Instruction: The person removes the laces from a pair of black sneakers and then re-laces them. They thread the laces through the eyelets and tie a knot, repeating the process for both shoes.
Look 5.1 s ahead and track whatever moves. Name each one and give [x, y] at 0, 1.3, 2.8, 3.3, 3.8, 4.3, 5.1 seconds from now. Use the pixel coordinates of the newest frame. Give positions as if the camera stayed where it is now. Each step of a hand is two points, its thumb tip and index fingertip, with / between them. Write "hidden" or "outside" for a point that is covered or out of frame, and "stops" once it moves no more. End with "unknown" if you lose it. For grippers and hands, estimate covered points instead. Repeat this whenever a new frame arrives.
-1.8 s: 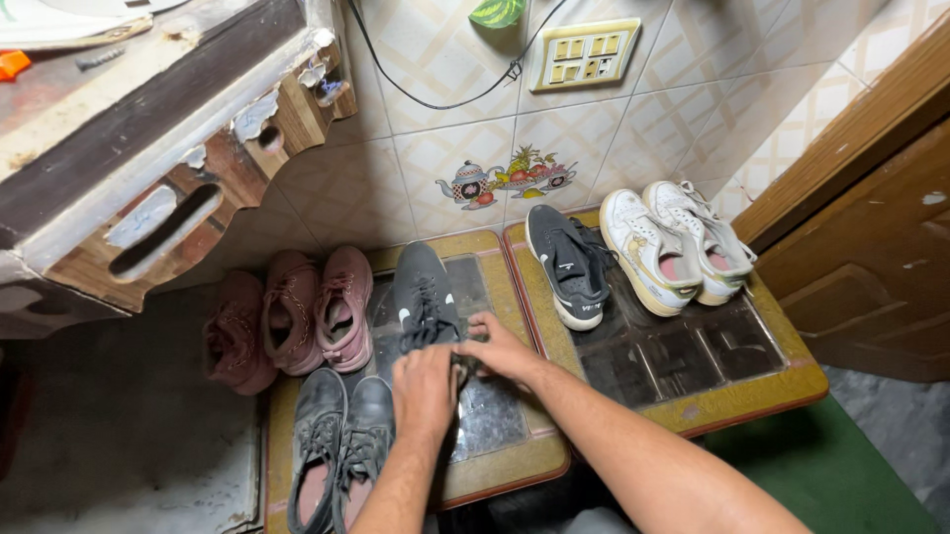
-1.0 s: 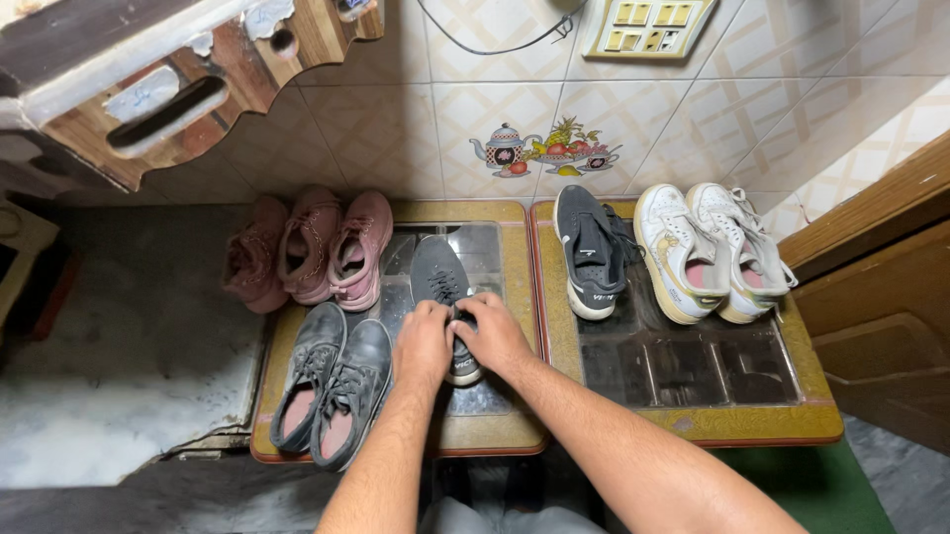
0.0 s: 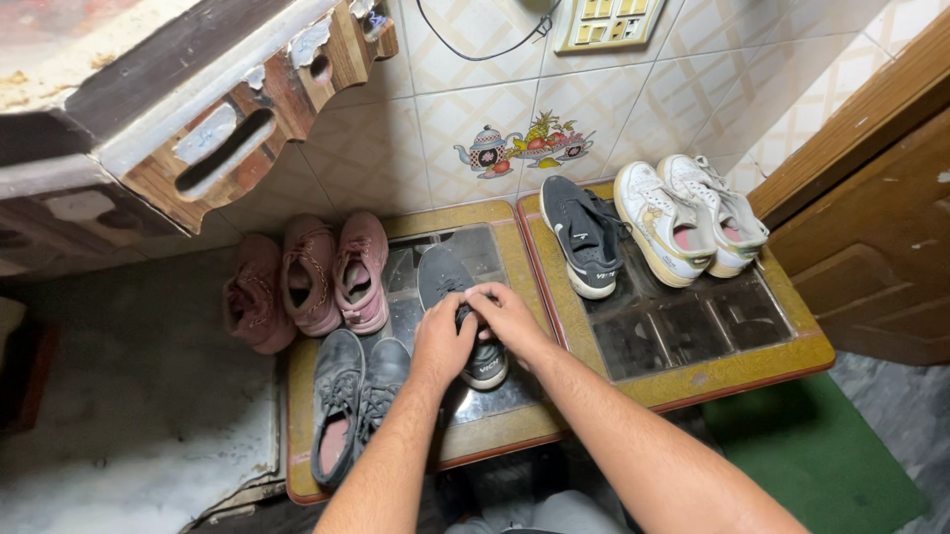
black sneaker with white sole: [460, 311] [472, 321] [472, 315] [473, 321] [479, 324] stops
black shoelace: [457, 292] [463, 297] [479, 306] [475, 314] [483, 311] [496, 311] [494, 296]
left hand: [473, 316]/[465, 301] [403, 275]/[404, 272] [464, 327]/[453, 305] [420, 309]/[412, 315] [459, 339]/[468, 315] [479, 323]/[477, 321] [473, 333]/[446, 287]
right hand: [470, 300]/[467, 297] [502, 287]/[491, 289] [501, 330]/[508, 308] [512, 303]/[517, 301] [510, 320]/[517, 314] [510, 322]/[519, 321] [486, 325]/[481, 285]

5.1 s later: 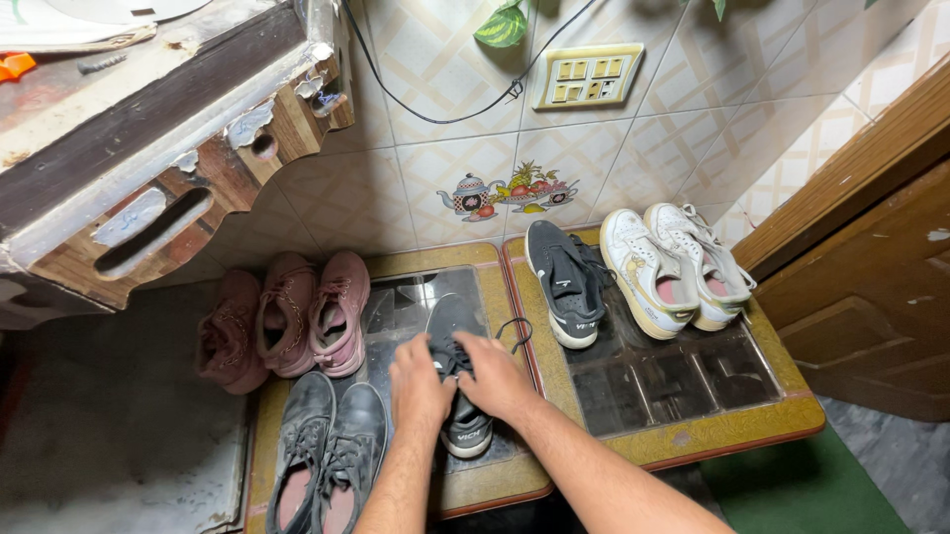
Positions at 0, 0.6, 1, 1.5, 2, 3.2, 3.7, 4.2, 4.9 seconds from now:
black shoelace: [472, 344] [483, 340] [494, 353] [477, 354] [493, 355] [468, 364] [462, 360] [450, 365] [447, 361]
left hand: [450, 381]/[424, 333] [452, 398]/[434, 333] [446, 385]/[438, 371] [444, 380]/[439, 371] [427, 381]/[418, 367] [461, 392]/[458, 360] [465, 393]/[459, 374] [377, 380]/[347, 378] [392, 366]/[366, 353]
right hand: [462, 375]/[459, 333] [460, 373]/[448, 358] [543, 345]/[542, 323] [469, 368]/[461, 358] [537, 339]/[548, 322] [481, 371]/[487, 364] stops

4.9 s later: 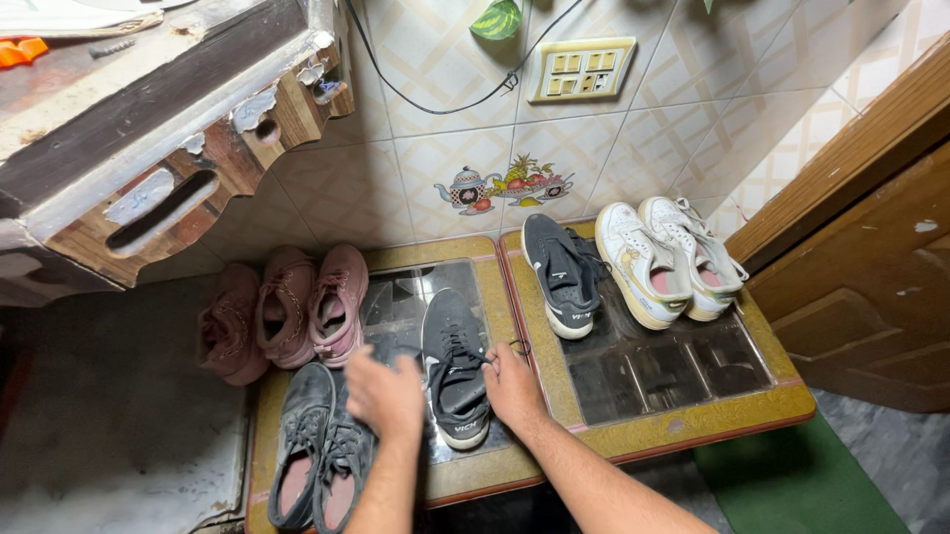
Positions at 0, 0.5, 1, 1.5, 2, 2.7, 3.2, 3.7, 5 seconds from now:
left hand: [395, 357]/[370, 344] [434, 355]/[430, 351] [452, 370]/[443, 353] [459, 362]/[464, 345] [426, 340]/[426, 336] [432, 335]/[430, 325] [417, 341]/[397, 310] [457, 340]/[465, 331] [438, 381]/[423, 363]
right hand: [487, 366]/[493, 359] [489, 366]/[497, 363] [487, 366]/[493, 361] [487, 369]/[491, 361] [489, 367]/[493, 359] [496, 368]/[499, 361] [496, 369]/[499, 359] [494, 371]/[497, 359] [479, 338]/[480, 332]

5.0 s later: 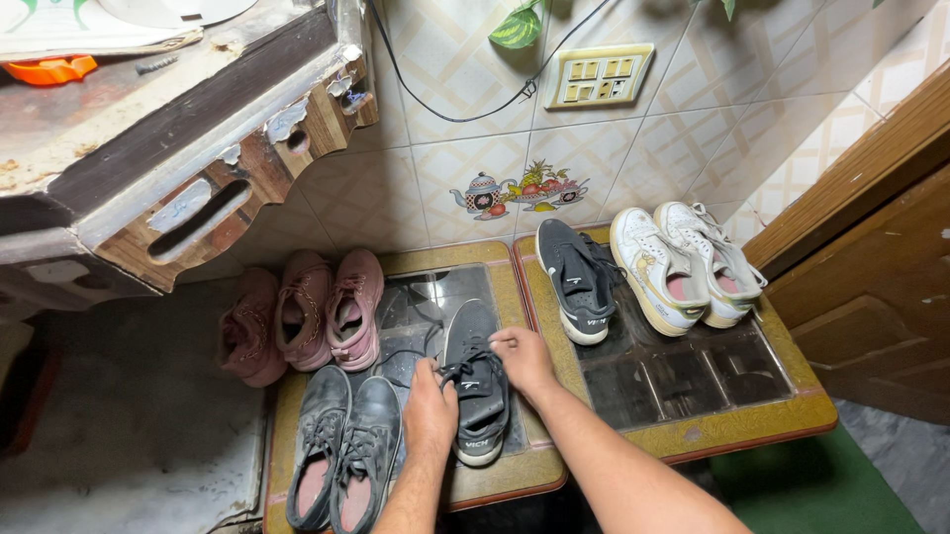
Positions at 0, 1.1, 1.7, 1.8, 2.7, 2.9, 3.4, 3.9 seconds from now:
black shoelace: [466, 356] [460, 356] [479, 347] [480, 347] [474, 342] [477, 345] [449, 348] [481, 342]
right hand: [491, 342]/[491, 336] [469, 353]/[469, 346] [518, 321]/[510, 326] [510, 320]/[511, 316] [497, 325]/[504, 323] [511, 328]/[517, 324] [471, 357]/[464, 353] [524, 310]/[521, 304]

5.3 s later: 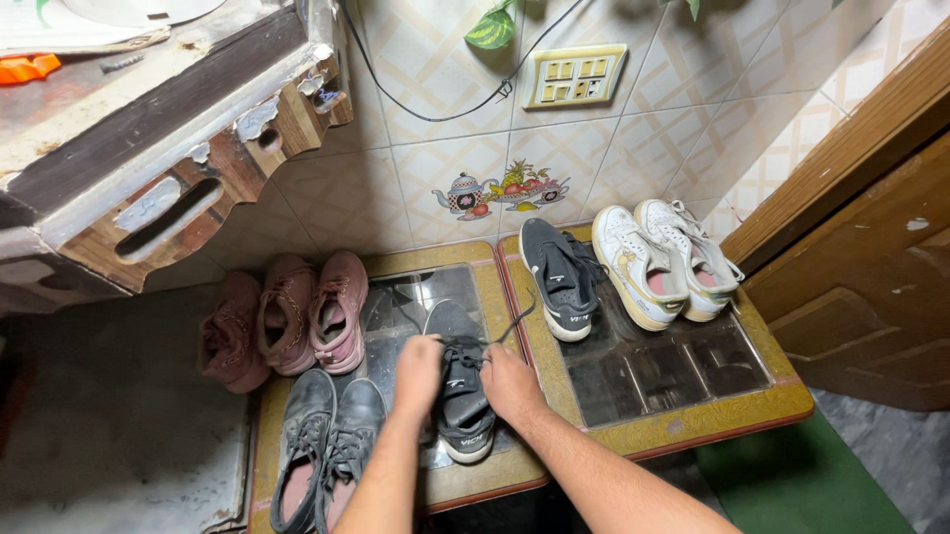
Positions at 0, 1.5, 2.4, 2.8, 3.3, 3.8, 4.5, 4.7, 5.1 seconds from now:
black sneaker with white sole: [460, 381] [466, 383] [461, 370] [466, 368] [470, 375] [463, 382] [473, 394] stops
black shoelace: [466, 350] [464, 360] [444, 332] [450, 335] [432, 345] [447, 353] [460, 362] [445, 362] [466, 374]
left hand: [433, 343]/[438, 344] [451, 349]/[438, 288] [455, 349]/[448, 343] [454, 341]/[446, 338] [464, 349]/[465, 346] [452, 353]/[447, 347] [433, 344]/[434, 341] [396, 329]/[395, 322] [465, 369]/[460, 345]
right hand: [485, 362]/[488, 355] [487, 356]/[488, 350] [488, 349]/[487, 343] [478, 353]/[484, 347] [488, 355]/[494, 352] [482, 363]/[488, 362] [493, 376]/[498, 371] stops

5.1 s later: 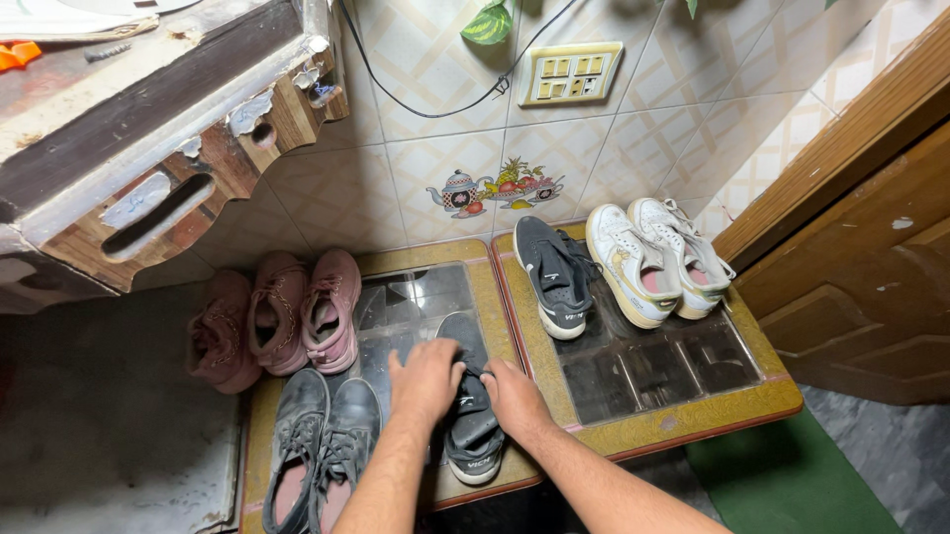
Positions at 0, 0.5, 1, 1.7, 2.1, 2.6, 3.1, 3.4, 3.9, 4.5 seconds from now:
black shoelace: [460, 374] [463, 376] [463, 377] [457, 375] [459, 375] [467, 373] [443, 374] [458, 378] [443, 374] [416, 359]
left hand: [458, 368]/[454, 344] [456, 368]/[451, 361] [458, 368]/[456, 363] [452, 373]/[450, 359] [449, 364]/[444, 355] [464, 358]/[471, 351] [393, 340]/[389, 339] [456, 367]/[469, 338] [397, 324]/[377, 316] [469, 402]/[438, 384]
right hand: [485, 377]/[491, 371] [484, 379]/[489, 373] [483, 381]/[490, 376] [482, 380]/[489, 375] [481, 381]/[490, 377] [479, 386]/[487, 375] [482, 385]/[490, 377] [480, 385]/[488, 376] [486, 383]/[493, 378] [467, 381]/[462, 365]

